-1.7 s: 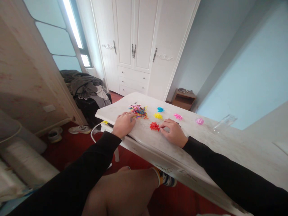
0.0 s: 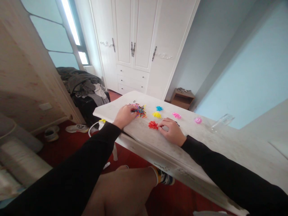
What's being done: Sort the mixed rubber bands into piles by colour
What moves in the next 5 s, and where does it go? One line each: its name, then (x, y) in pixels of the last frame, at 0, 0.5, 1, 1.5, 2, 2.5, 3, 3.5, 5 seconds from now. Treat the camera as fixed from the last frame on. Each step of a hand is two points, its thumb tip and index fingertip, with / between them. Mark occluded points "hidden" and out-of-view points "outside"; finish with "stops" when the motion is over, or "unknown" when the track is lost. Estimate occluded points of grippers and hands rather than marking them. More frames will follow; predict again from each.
left hand: (136, 113)/(138, 110) (136, 108)/(137, 109) (135, 109)/(137, 109) (135, 110)/(137, 106) (136, 109)/(137, 110) (135, 111)/(135, 113) (138, 112)/(138, 111) (132, 117)/(133, 117) (155, 130)/(152, 128)

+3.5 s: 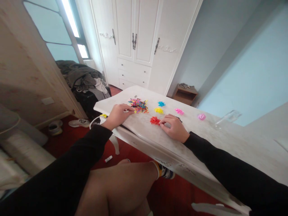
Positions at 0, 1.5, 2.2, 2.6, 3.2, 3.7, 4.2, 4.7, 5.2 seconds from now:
yellow rubber band: hidden (156, 125) (158, 126) (157, 124) (156, 124) (151, 118) (158, 122) (156, 119) hidden
left hand: (134, 112)/(135, 112) (157, 125)/(154, 123) (152, 123)/(154, 123) (142, 117)/(143, 111) (155, 125)/(154, 124) (141, 119)/(142, 121) (154, 124)/(153, 126) (147, 120)/(147, 123) (156, 105)/(156, 107)
right hand: (162, 124)/(160, 127) (158, 126)/(158, 127) (159, 125)/(160, 130) (161, 124)/(161, 128) (160, 125)/(160, 128) (164, 119)/(165, 124) (163, 121)/(163, 126) (165, 118)/(164, 122) (167, 121)/(167, 125)

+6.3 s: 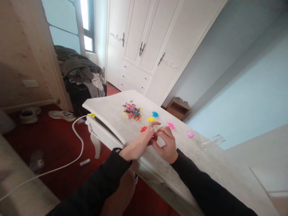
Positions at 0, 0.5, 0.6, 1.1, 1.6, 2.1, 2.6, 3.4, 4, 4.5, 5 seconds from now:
black rubber band: hidden hidden hidden (158, 131) (155, 131) (153, 130) (155, 129) (154, 123) (153, 128) (154, 121) (154, 120)
left hand: (153, 126)/(160, 126) (157, 130)/(161, 126) (157, 130)/(161, 126) (155, 134)/(153, 134) (153, 132)/(152, 135) (152, 131)/(151, 134) (150, 130)/(150, 133) (143, 121)/(142, 124) (148, 127)/(149, 130) (139, 119)/(138, 120) (139, 119)/(139, 120)
right hand: (153, 138)/(152, 138) (153, 136)/(153, 139) (153, 136)/(153, 139) (163, 129)/(162, 131) (158, 128)/(158, 130) (154, 132)/(153, 129) (156, 131)/(155, 130) (165, 124)/(165, 127) (156, 130)/(155, 131) (169, 123)/(169, 126) (168, 123)/(168, 125)

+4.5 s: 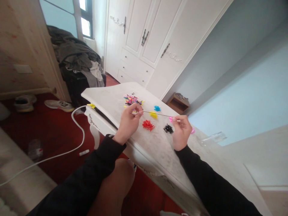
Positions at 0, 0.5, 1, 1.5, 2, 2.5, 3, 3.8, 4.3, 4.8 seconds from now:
black rubber band: (158, 115) (158, 114) (173, 125) (173, 126) hidden hidden hidden hidden hidden hidden
blue rubber band: hidden hidden hidden hidden hidden hidden hidden (169, 130) (172, 129) (179, 125)
left hand: (142, 112)/(141, 113) (141, 112)/(142, 113) (147, 117)/(149, 118) (148, 118)/(149, 120) (150, 111)/(150, 119) (165, 118)/(173, 120) (165, 122)/(172, 123) (166, 131)/(165, 132) (159, 133)/(161, 136) (160, 132)/(162, 135)
right hand: (173, 118)/(172, 121) (172, 118)/(172, 120) (176, 126)/(175, 127) (175, 128)/(175, 128) (176, 128)/(175, 125) (163, 138)/(163, 136) (162, 138)/(161, 140) (173, 130)/(172, 132) (178, 127)/(179, 129) (181, 125)/(182, 127)

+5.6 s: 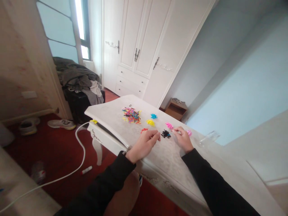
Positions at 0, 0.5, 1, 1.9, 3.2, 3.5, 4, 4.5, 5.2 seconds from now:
left hand: (161, 134)/(160, 144) (121, 105)/(123, 105) (122, 109)/(126, 109) (121, 109)/(127, 105) (124, 108)/(126, 108) (123, 108)/(126, 109) (122, 109)/(124, 109) (122, 108)/(124, 107) (120, 106)/(124, 106)
right hand: (173, 130)/(172, 132) (179, 127)/(180, 121) (183, 130)/(186, 118) (188, 122)/(179, 112) (163, 137)/(165, 160) (160, 140)/(167, 166) (161, 138)/(166, 171) (171, 148)/(172, 192) (173, 155)/(163, 191)

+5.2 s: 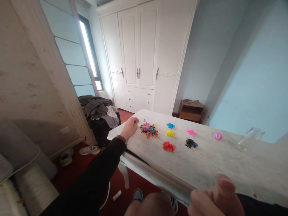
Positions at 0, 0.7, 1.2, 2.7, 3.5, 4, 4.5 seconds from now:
pink rubber band: hidden (138, 124) (141, 126) (178, 144) (175, 145) stops
left hand: (136, 124)/(139, 123) (137, 125)/(140, 122) (140, 126)/(139, 128) (176, 145)/(182, 147) (173, 146)/(176, 147) (172, 147)/(175, 146) (176, 148)/(175, 148)
right hand: (211, 171)/outside (195, 145)/(218, 193) (195, 141)/(214, 182) (179, 144)/(179, 142) (176, 142)/(175, 146) (178, 140)/(178, 143) (177, 141)/(177, 144)

